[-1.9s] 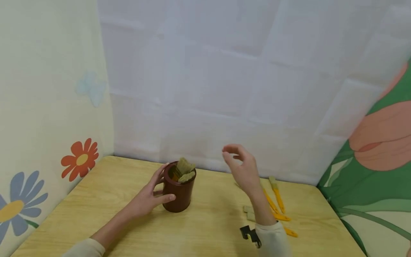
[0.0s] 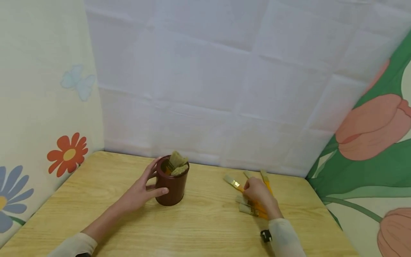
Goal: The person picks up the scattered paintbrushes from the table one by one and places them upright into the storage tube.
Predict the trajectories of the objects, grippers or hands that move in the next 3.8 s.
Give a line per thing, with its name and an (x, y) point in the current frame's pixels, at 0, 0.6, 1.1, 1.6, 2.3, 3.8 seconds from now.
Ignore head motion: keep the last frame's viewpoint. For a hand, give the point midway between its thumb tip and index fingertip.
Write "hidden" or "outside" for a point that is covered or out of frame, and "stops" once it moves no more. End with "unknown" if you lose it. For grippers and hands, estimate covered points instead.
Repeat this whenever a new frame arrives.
yellow-handled paintbrush: hidden (236, 177) (229, 165) (221, 157) (194, 141) (180, 148)

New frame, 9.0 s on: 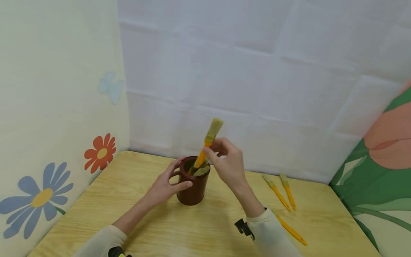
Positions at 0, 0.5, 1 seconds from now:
yellow-handled paintbrush: (206, 148) (199, 156) (198, 161)
right hand: (197, 148) (190, 160) (190, 166)

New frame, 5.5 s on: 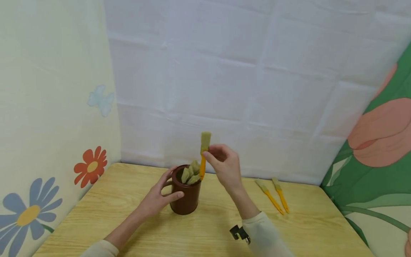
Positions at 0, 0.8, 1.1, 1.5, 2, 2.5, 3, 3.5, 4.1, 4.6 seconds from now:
yellow-handled paintbrush: (204, 156) (189, 154) (190, 161) (190, 165) stops
yellow-handled paintbrush: (269, 196) (269, 196) (269, 196) (269, 196) (269, 196) (269, 196) (269, 196) (263, 195) (256, 197) (232, 176)
right hand: (198, 152) (185, 149) (184, 157) (184, 162) (190, 160) (233, 170) (258, 185) (258, 193) (251, 193) (237, 174)

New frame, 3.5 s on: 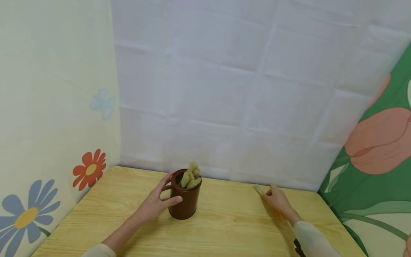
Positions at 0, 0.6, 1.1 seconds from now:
yellow-handled paintbrush: (266, 200) (260, 202) (242, 182)
right hand: (257, 198) (250, 198) (237, 178)

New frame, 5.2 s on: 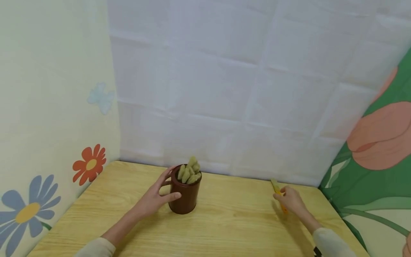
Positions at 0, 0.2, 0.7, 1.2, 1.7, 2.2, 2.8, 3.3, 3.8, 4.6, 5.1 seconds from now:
yellow-handled paintbrush: (279, 196) (279, 196) (278, 196) (268, 195) (251, 169) (225, 147) (196, 146) (197, 148) (195, 150) (188, 164) (188, 164)
right hand: (270, 193) (273, 199) (276, 204) (261, 198) (241, 176) (213, 154) (186, 153) (185, 150) (182, 155) (205, 157) (228, 169)

